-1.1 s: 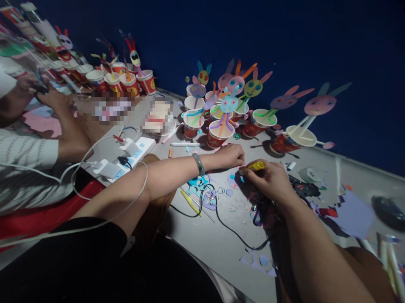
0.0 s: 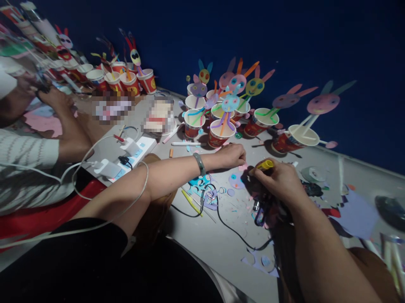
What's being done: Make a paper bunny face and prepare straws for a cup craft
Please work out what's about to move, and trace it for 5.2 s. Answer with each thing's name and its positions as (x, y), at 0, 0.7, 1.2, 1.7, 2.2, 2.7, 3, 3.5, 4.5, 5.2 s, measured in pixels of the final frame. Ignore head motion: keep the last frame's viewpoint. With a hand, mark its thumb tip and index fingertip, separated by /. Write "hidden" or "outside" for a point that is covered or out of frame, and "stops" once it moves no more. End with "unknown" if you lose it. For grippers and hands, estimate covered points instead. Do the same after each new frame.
yellow glue tube: (265, 166) (261, 166) (269, 164) (265, 166) (264, 167) (264, 165) (269, 166) (280, 162) (276, 166) (268, 163)
right hand: (251, 167)/(256, 170) (247, 166)/(252, 170) (257, 167)/(259, 165) (254, 168)/(256, 166) (253, 169)/(256, 168) (253, 166)/(255, 164) (255, 168)/(260, 168) (263, 161)/(263, 163) (256, 165)/(263, 171) (254, 166)/(256, 164)

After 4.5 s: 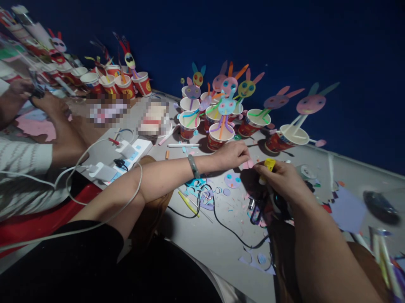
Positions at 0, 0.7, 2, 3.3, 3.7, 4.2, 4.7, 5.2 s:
yellow glue tube: (269, 165) (261, 163) (259, 163) (250, 161) (276, 157) (257, 158) (248, 164) (242, 156)
pink paper bunny ear: (244, 164) (238, 169) (238, 166) hidden (238, 166) (238, 166) (229, 172) (235, 177)
pink paper bunny ear: (250, 164) hidden hidden hidden hidden hidden hidden (242, 175)
left hand: (245, 156)/(244, 161) (237, 161)/(236, 164) (237, 160)/(236, 163) (237, 159)/(236, 162) (237, 159)/(235, 164) (239, 159)/(236, 163) (234, 167)/(229, 169) (238, 170)/(238, 173)
right hand: (250, 165)/(257, 170) (248, 166)/(250, 163) (247, 165)/(252, 169) (239, 164)/(240, 164) (261, 158)/(261, 159) (257, 161)/(259, 159) (257, 163)/(246, 156) (238, 175)/(239, 179)

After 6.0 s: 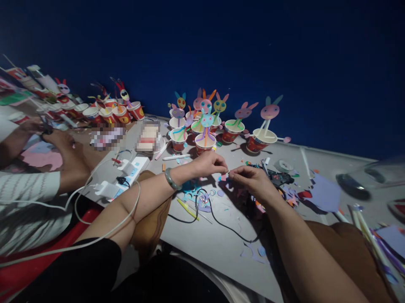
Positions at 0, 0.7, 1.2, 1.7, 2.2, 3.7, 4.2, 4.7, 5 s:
pink paper bunny ear: (224, 176) (223, 179) (223, 180) (224, 180) (224, 179) (246, 164) stops
pink paper bunny ear: (228, 174) (227, 177) (230, 178) (228, 178) hidden (249, 164) stops
left hand: (227, 171)/(225, 174) (223, 174)/(223, 177) (226, 175)/(224, 177) (227, 176)/(225, 178) (227, 175)/(226, 177) (220, 183)/(221, 175) (218, 181)/(219, 173) (215, 181)/(218, 178) (222, 180)/(227, 172)
right hand: (227, 174)/(230, 176) (223, 178)/(224, 181) (229, 176)/(233, 179) (227, 178)/(229, 178) (224, 178)/(226, 180) (246, 160)/(249, 163) (245, 161)/(248, 164) stops

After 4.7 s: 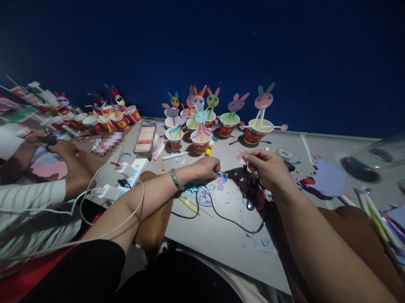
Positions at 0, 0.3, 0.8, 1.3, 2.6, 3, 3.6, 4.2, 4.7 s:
purple paper bunny face: (221, 178) (225, 173) (231, 168) (229, 171) (226, 172) (226, 167) (224, 166) stops
pink paper bunny ear: (240, 157) (240, 157) (237, 158) (234, 163) (230, 165) (227, 158) stops
pink paper bunny ear: (244, 157) (243, 157) (241, 155) (239, 159) hidden (240, 157) (237, 156) stops
left hand: (214, 176)/(217, 172) (221, 174)/(226, 166) (232, 169)/(227, 173) (232, 171)/(226, 167) (229, 172)/(226, 172) (230, 165)/(222, 167) (231, 165)/(221, 165) (230, 164)/(221, 165) (234, 162)/(222, 163)
right hand: (240, 155)/(245, 157) (239, 155)/(243, 158) (237, 157)/(241, 159) (234, 160)/(237, 164) (229, 165)/(232, 167) (236, 156)/(240, 157) (233, 156)/(236, 156) (231, 160)/(236, 154) (229, 161)/(244, 147)

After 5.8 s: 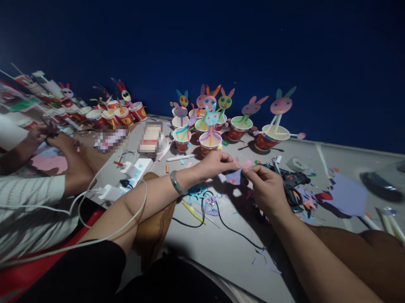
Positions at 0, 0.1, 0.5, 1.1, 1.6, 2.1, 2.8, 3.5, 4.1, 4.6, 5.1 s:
pink paper bunny ear: (236, 161) (237, 161) (237, 161) (237, 160) (237, 163) (236, 162) (233, 160) (232, 160) (231, 160) (229, 172) (226, 172)
pink paper bunny ear: (247, 164) (248, 164) (248, 164) (248, 162) (247, 166) (247, 165) (245, 163) (244, 163) (242, 163) (233, 173) (233, 171)
left hand: (248, 166)/(233, 169) (247, 166)/(233, 169) (246, 159)/(233, 168) (241, 164)/(233, 168) (243, 166)/(234, 169) (244, 165)/(232, 167) (241, 164)/(229, 169) (246, 168)/(230, 170) (242, 166)/(230, 168) (234, 161)/(230, 156) (227, 162)/(227, 166)
right hand: (239, 168)/(245, 176) (239, 167)/(245, 177) (240, 167)/(246, 176) (245, 163)/(247, 175) (238, 168)/(245, 176) (237, 167)/(246, 177) (239, 167)/(244, 174) (237, 168)/(242, 175) (235, 169)/(239, 175) (233, 176)/(236, 168) (290, 185)/(290, 181)

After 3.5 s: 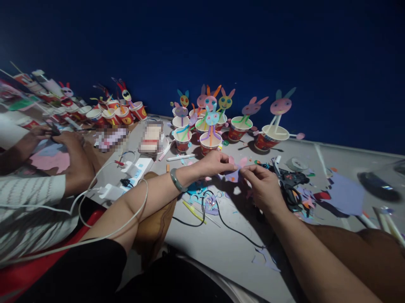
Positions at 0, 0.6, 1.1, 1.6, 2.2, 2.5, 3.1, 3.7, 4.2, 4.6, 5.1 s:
pink paper bunny ear: (232, 160) (231, 160) (229, 171) stops
pink paper bunny ear: (244, 162) (242, 163) (233, 172) stops
black pen with gray barrel: hidden hidden hidden (252, 180) (252, 180) (253, 175) (264, 188) (263, 198) (270, 198) (273, 196) (268, 187)
left hand: (246, 168)/(230, 170) (242, 165)/(230, 168) (234, 161)/(230, 156) (227, 162)/(227, 166) (220, 200)/(220, 201) (221, 207)/(222, 199) (228, 213)/(225, 191) (228, 211)/(225, 190) (242, 190)/(240, 183) (240, 187)/(239, 187) (229, 214)/(233, 220)
right hand: (237, 168)/(242, 175) (235, 168)/(239, 175) (233, 176)/(236, 168) (289, 185)/(289, 180) (258, 197)/(258, 194) (252, 184)/(252, 179) (266, 184)/(259, 178) (258, 186)/(255, 184) (254, 194)/(251, 190) (259, 191)/(249, 184) (260, 183)/(257, 181)

